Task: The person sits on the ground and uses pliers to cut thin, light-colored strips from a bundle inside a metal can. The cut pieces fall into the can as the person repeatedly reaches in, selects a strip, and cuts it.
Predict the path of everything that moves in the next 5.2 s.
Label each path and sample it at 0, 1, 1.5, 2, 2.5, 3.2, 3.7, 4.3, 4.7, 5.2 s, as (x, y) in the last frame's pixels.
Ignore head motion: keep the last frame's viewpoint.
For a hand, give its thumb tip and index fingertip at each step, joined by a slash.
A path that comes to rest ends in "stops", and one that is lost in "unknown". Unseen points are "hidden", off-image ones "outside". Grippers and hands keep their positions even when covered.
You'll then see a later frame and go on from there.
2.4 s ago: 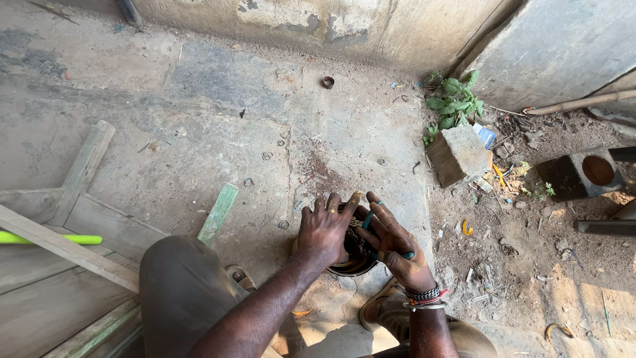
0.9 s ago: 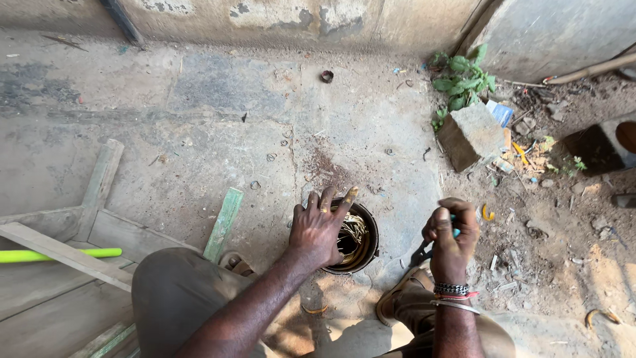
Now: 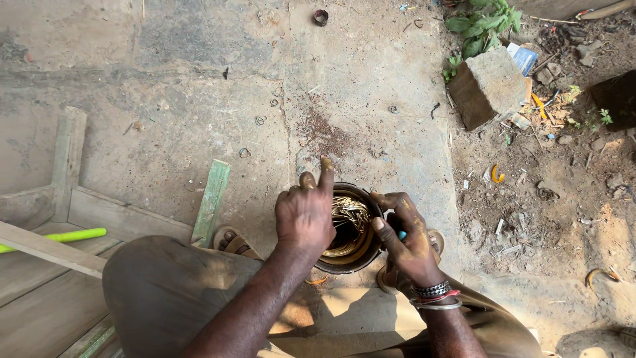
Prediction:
teal-handled cutting pliers: (399, 237) (403, 236) (406, 239) (411, 229) (399, 213) (452, 210) (466, 243) (376, 255) (363, 255) (361, 242)
cylindrical metal can: (342, 229) (346, 238) (347, 240) (344, 233) (332, 225) (359, 238) (352, 233) stops
bundle of thin light-colored strips: (346, 221) (351, 230) (354, 232) (341, 220) (341, 221) (365, 236) (358, 231) (359, 224) (357, 224) (354, 230)
left hand: (311, 219)/(322, 160) (333, 223)/(361, 176) (336, 208)/(362, 174) (320, 216)/(328, 184) (322, 230)/(330, 192) (333, 255)/(359, 202) (329, 245)/(349, 198) (334, 244)/(342, 236) (334, 246)/(332, 240) (341, 250)/(352, 220)
right hand: (375, 220)/(372, 198) (378, 220)/(377, 203) (383, 224)/(380, 207) (394, 212)/(384, 202) (399, 219)/(406, 193) (471, 210)/(487, 208) (498, 278)/(549, 218) (380, 281)/(397, 244) (378, 280)/(389, 249) (373, 266)/(372, 236)

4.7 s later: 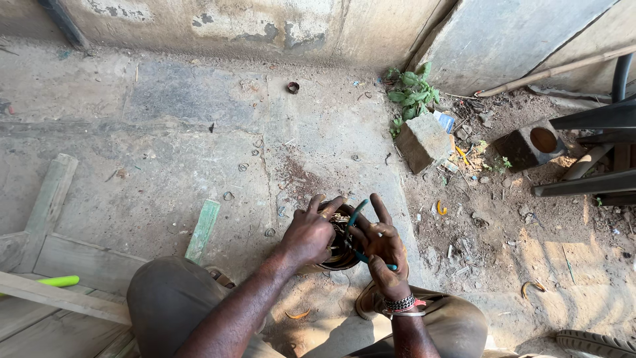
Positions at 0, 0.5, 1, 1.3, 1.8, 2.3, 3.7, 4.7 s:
teal-handled cutting pliers: (356, 236) (351, 230) (355, 237) (356, 233) (432, 227) (412, 268) (410, 258) (393, 264)
left hand: (322, 252)/(320, 246) (329, 254)/(336, 227) (329, 252)/(337, 235) (326, 244)/(337, 235) (329, 254)/(325, 242) (309, 216)/(316, 213) (331, 217)/(350, 201) (316, 252)/(313, 251)
right hand: (369, 255)/(375, 226) (361, 250)/(360, 224) (365, 256)/(385, 213) (358, 245)/(371, 197) (484, 218)/(473, 223) (424, 240)/(426, 246) (420, 223)/(423, 234) (408, 250)/(422, 255)

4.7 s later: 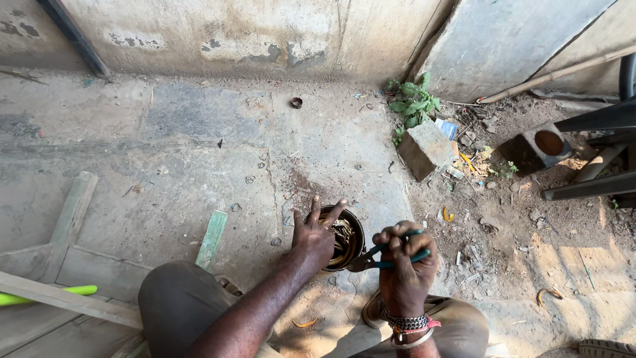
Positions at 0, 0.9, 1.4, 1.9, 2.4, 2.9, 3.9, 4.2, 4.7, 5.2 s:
teal-handled cutting pliers: (380, 257) (359, 240) (356, 244) (353, 242) (354, 244) (376, 247) (371, 243) (366, 242) (365, 248) (366, 253)
left hand: (314, 253)/(311, 253) (324, 248)/(320, 248) (322, 250)/(321, 250) (323, 249)/(322, 249) (322, 251)/(316, 250) (324, 240)/(324, 246) (321, 247)/(325, 249) (324, 246)/(326, 249) (323, 245)/(326, 248) (319, 243)/(321, 246)
right hand: (395, 243)/(407, 247) (359, 251)/(359, 232) (356, 263)/(363, 223) (356, 248)/(383, 210) (372, 227)/(379, 228) (389, 221)/(411, 222) (374, 246)/(392, 212) (365, 250)/(376, 220) (372, 237)/(398, 226) (396, 231)/(382, 237)

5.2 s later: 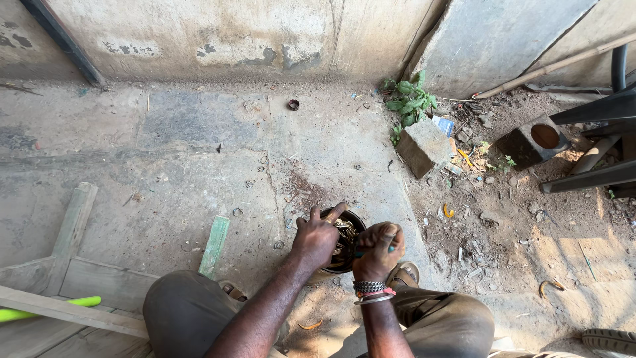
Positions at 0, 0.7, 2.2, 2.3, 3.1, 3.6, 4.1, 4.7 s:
teal-handled cutting pliers: (366, 251) hidden (417, 232) (417, 232) (372, 247) (378, 248) (346, 245) (348, 249)
bundle of thin light-colored strips: (342, 237) (328, 235) (343, 236) (343, 233) (344, 233) (327, 242) stops
left hand: (319, 243)/(320, 246) (322, 224)/(317, 200) (324, 244)/(327, 245) (324, 241)/(324, 242) (327, 242)/(338, 235) (375, 241)/(380, 229) (346, 220)/(343, 209) (351, 229)/(349, 214)
right hand: (395, 227)/(381, 234) (340, 256)/(334, 201) (416, 222)/(416, 214) (428, 223)/(429, 216) (380, 235)/(389, 226) (376, 243)/(392, 235) (364, 277)/(369, 272) (368, 273)/(375, 267)

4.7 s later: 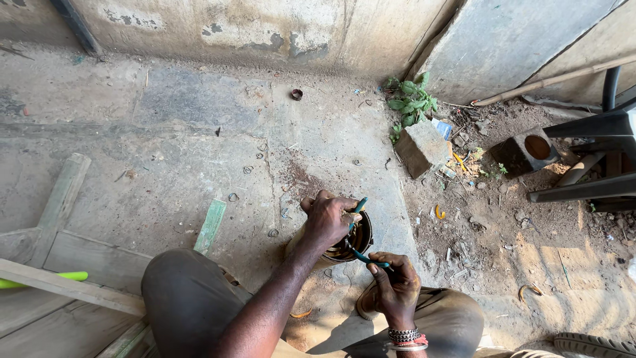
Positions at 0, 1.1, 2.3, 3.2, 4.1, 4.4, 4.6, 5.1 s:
teal-handled cutting pliers: (353, 242) (347, 238) (347, 220) (397, 231) (376, 225) stops
left hand: (356, 222)/(355, 208) (352, 218)/(348, 208) (369, 250)/(343, 190) (329, 251)/(332, 196) (321, 251)/(339, 197) (316, 238)/(333, 199) (312, 220)/(328, 196) (327, 243)/(334, 196)
right hand: (372, 266)/(380, 261) (365, 256)/(376, 253) (322, 233)/(347, 199) (374, 222)/(382, 208) (357, 224)/(357, 216) stops

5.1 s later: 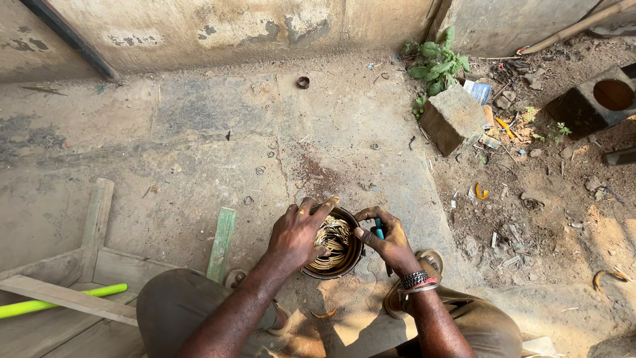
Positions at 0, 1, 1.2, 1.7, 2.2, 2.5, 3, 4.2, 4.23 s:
left hand: (325, 255)/(328, 202) (327, 258)/(353, 206) (338, 236)/(351, 207) (335, 244)/(348, 207) (310, 251)/(305, 258) (312, 255)/(305, 266) (313, 258)/(308, 261) (313, 255)/(308, 252) (311, 255)/(308, 253)

